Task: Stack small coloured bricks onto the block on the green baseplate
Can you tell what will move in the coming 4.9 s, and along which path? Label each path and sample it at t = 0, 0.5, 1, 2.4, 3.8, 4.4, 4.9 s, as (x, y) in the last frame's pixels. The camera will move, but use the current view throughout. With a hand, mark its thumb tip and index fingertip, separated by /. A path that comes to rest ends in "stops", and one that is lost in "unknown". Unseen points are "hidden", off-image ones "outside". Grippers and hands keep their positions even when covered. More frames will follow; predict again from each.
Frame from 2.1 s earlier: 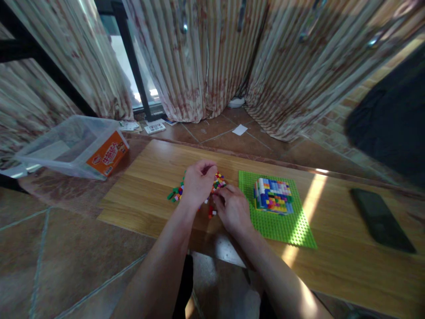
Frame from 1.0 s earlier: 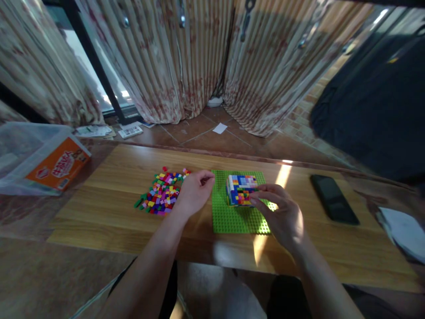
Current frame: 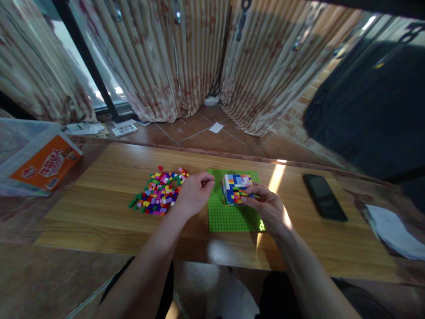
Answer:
small white brick: (182, 215) (182, 215) (182, 215) (228, 186) (244, 196) (246, 193) (244, 191)
left hand: (213, 183)/(217, 183) (200, 175)/(204, 174) (187, 170)/(191, 168) (228, 188)/(227, 191) (221, 185)/(221, 187) (220, 186)/(220, 188) (223, 189)/(224, 190)
right hand: (241, 197)/(245, 193) (251, 190)/(253, 187) (186, 219)/(180, 220) (229, 190)/(226, 187) (246, 197)/(243, 198) (248, 195)/(245, 194) (244, 194)/(245, 192)

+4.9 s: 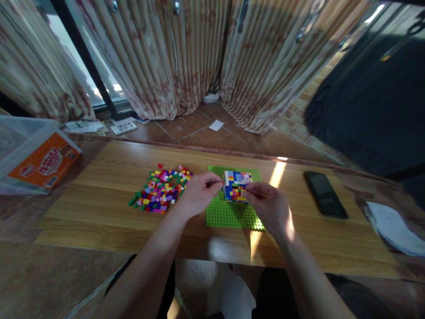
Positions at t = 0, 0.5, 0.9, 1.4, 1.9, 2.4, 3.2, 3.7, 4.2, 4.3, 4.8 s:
small red-orange brick: hidden hidden (235, 192) (245, 195) (246, 194) (246, 191) hidden hidden hidden hidden hidden
small orange brick: hidden hidden hidden hidden hidden hidden (177, 216) (174, 221) (208, 201) (215, 196) (250, 193)
left hand: (223, 186)/(224, 187) (232, 188)/(232, 189) (235, 188)/(235, 194) (226, 186)/(228, 190) (223, 187)/(226, 190) (224, 188)/(227, 190) (198, 169)/(200, 170) (173, 164)/(176, 164) (178, 166)/(180, 166) (181, 167)/(184, 167) (197, 167)/(198, 167)
right hand: (244, 192)/(246, 190) (241, 192)/(238, 187) (243, 192)/(240, 190) (247, 196)/(246, 197) (248, 195)/(247, 195) (248, 193)/(247, 192) (248, 189)/(246, 188) (176, 221)/(171, 220) (196, 209)/(190, 211) (219, 199)/(214, 200) (252, 193)/(251, 193)

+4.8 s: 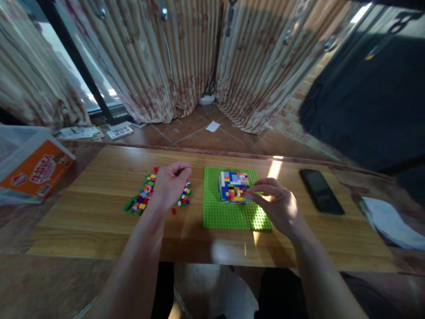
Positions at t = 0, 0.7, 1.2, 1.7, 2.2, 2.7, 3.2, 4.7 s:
left hand: (192, 170)/(193, 170) (191, 172)/(193, 171) (198, 177)/(202, 176) (223, 192)/(223, 184) (225, 192)/(223, 185) (173, 173)/(181, 166) (176, 177)/(184, 176) (137, 200)/(142, 201)
right hand: (248, 193)/(247, 194) (243, 194)/(245, 192) (244, 190)/(246, 188) (244, 190)/(246, 187) (243, 185)/(244, 187) (242, 183)/(244, 184) (242, 185)/(242, 185) (240, 186)/(240, 187)

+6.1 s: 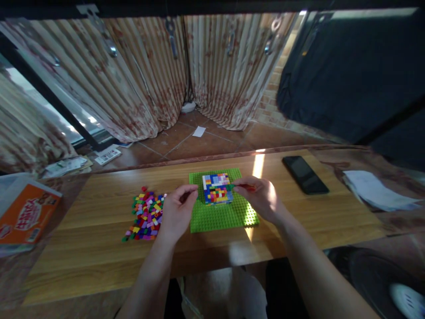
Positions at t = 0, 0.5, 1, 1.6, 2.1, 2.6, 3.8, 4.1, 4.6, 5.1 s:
small green brick: hidden hidden hidden hidden (211, 193) (218, 192) (225, 192) (227, 190) (226, 190) hidden
left hand: (198, 192)/(199, 189) (204, 194)/(205, 191) (204, 194)/(205, 191) (204, 194)/(204, 189) (212, 198)/(211, 192) (207, 194)/(206, 190) (203, 198)/(206, 193) (202, 198)/(206, 194) (202, 199)/(206, 193) (201, 195)/(202, 190)
right hand: (235, 188)/(233, 186) (229, 193)/(231, 190) (227, 193)/(231, 189) (220, 192)/(222, 192) (213, 198)/(211, 200) (221, 194)/(218, 194) (228, 194)/(225, 194) (229, 192)/(229, 190) (226, 193)/(228, 193) (224, 190)/(224, 190)

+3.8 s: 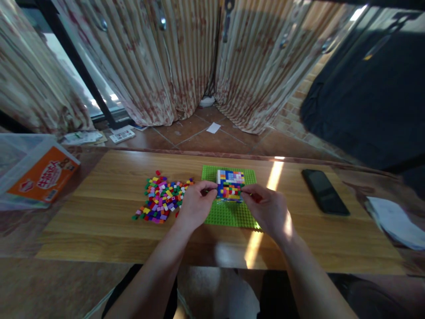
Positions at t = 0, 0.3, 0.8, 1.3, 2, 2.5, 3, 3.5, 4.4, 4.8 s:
left hand: (217, 192)/(220, 188) (216, 192)/(221, 189) (217, 193)/(221, 188) (218, 188)/(219, 184) (214, 185)/(214, 182) (216, 189)/(217, 185) (217, 193)/(219, 190) (188, 181)/(193, 178) (200, 178)/(205, 180) (229, 193)/(230, 187)
right hand: (244, 194)/(241, 193) (245, 192)/(245, 190) (242, 192)/(244, 192) (242, 189)/(242, 189) (248, 193)/(248, 190) (241, 194)/(244, 193) (241, 195)/(244, 198) (246, 194)/(248, 196) (246, 190)/(245, 193) (234, 195)/(227, 189)

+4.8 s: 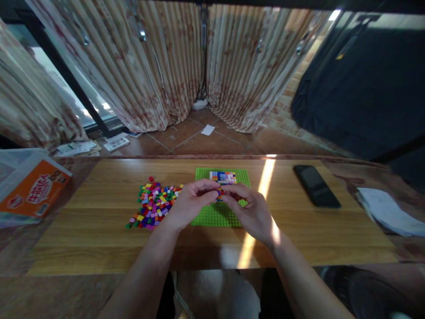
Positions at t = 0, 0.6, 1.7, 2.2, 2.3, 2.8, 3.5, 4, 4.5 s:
small purple brick: (220, 191) (243, 189) hidden hidden hidden hidden hidden hidden hidden
left hand: (220, 195)/(221, 188) (215, 188)/(215, 185) (211, 191)/(213, 188) (182, 187)/(187, 182) (182, 189)/(186, 184) (189, 193)/(193, 196) (210, 195)/(215, 195) (215, 198)/(220, 187) (200, 190)/(205, 185)
right hand: (225, 197)/(218, 191) (244, 192)/(242, 190) (237, 196)/(240, 193) (242, 191)/(245, 188) (242, 190)/(244, 187) (239, 192)/(239, 190) (230, 195)/(228, 194) (220, 196)/(216, 195) (219, 196)/(215, 197)

